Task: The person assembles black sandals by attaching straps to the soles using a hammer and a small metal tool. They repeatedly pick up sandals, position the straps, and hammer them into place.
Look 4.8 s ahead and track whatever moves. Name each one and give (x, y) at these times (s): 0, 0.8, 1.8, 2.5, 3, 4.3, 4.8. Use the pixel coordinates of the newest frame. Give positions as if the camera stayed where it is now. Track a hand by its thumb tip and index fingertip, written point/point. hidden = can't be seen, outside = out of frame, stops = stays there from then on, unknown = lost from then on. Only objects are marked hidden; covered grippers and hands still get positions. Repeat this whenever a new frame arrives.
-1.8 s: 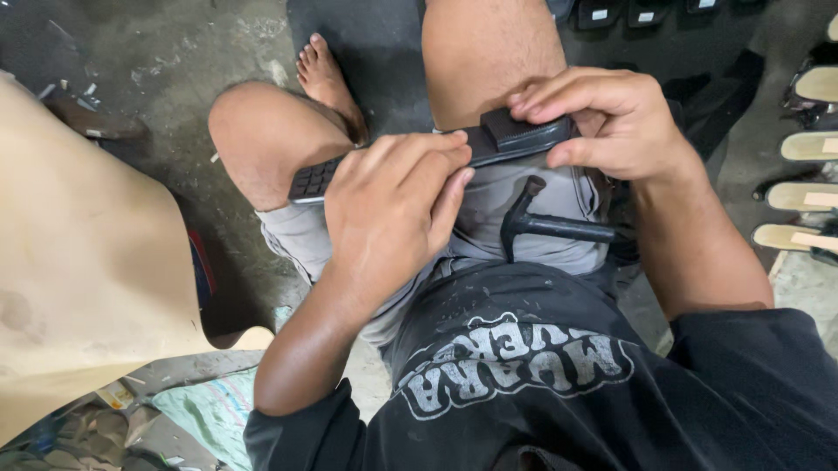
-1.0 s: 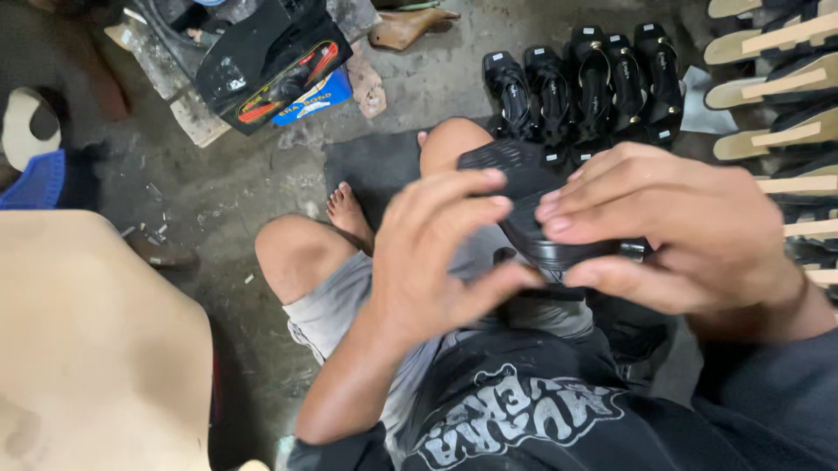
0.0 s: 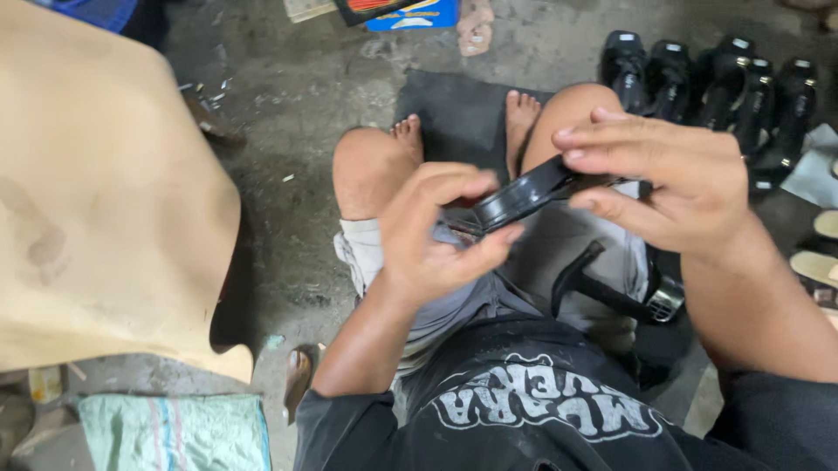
black sandal with gold ornament: (557, 181) (556, 169) (554, 169) (547, 175) (552, 169) (553, 175) (525, 119)
left hand: (520, 226)/(490, 176) (530, 240)/(503, 187) (507, 246)/(516, 208) (532, 225)/(497, 199) (512, 223)/(503, 205) (521, 244)/(512, 210) (427, 178)/(440, 146)
right hand: (570, 197)/(575, 147) (537, 220)/(537, 184) (532, 247)/(544, 208) (539, 210)/(538, 196) (534, 223)/(540, 210) (557, 219)/(562, 204) (561, 238)/(579, 218)

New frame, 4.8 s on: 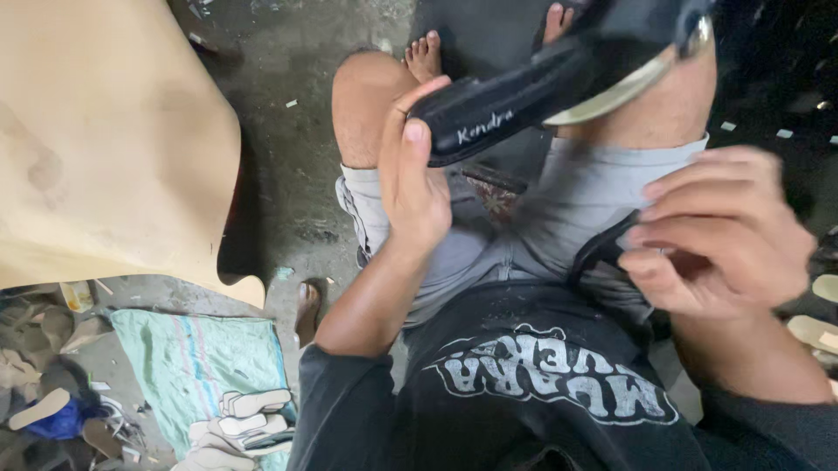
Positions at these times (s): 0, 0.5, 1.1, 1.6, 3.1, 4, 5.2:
black sandal with gold ornament: (570, 76) (556, 109) (503, 195) (490, 197) (504, 228) (510, 208) (512, 236)
black-handled hammer: (613, 249) (613, 249) (613, 249) (613, 249) (557, 253) (592, 242) (625, 272)
left hand: (439, 146)/(458, 103) (536, 151)/(522, 109) (478, 146)/(490, 107) (504, 215)/(448, 99) (503, 244)/(508, 169) (527, 230)/(518, 156) (535, 269)/(548, 195)
right hand: (594, 231)/(619, 208) (579, 152)/(570, 119) (536, 202)/(519, 190) (520, 270)/(527, 204) (533, 273)/(536, 255) (556, 241)/(558, 222) (589, 274)/(588, 252)

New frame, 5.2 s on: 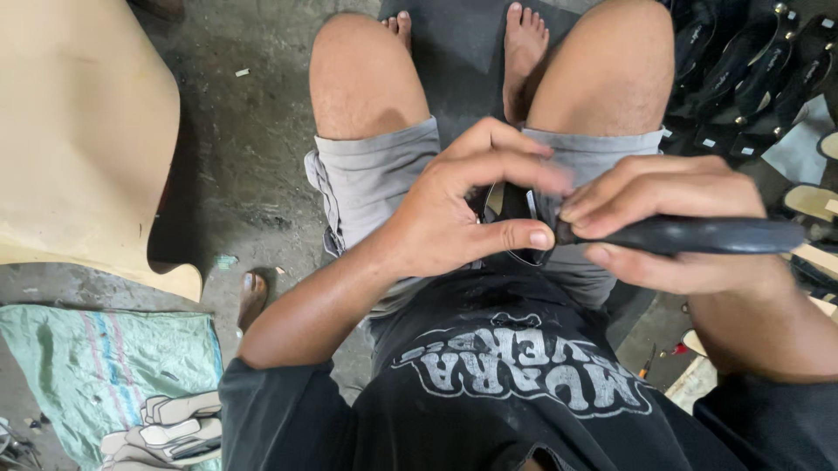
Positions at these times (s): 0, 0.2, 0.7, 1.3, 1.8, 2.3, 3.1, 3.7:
black sandal with gold ornament: (521, 216) (527, 226) (504, 253) (497, 244) (503, 235) (516, 221) (517, 204) (505, 220)
black-handled hammer: (670, 235) (659, 265) (602, 291) (593, 295) (586, 288) (610, 284) (600, 224) (598, 255)
left hand: (544, 249)/(559, 174) (542, 274)/(570, 173) (514, 295)/(541, 245) (512, 316)/(528, 220) (508, 309)/(528, 226) (530, 248)/(520, 179) (516, 293)/(525, 187) (496, 253)/(485, 161)
right hand: (592, 255)/(592, 233) (590, 274)/(594, 252) (549, 297)/(552, 282) (546, 317)/(538, 299) (541, 315)/(534, 298) (544, 278)/(572, 247) (546, 245)/(545, 229) (537, 268)/(538, 252)

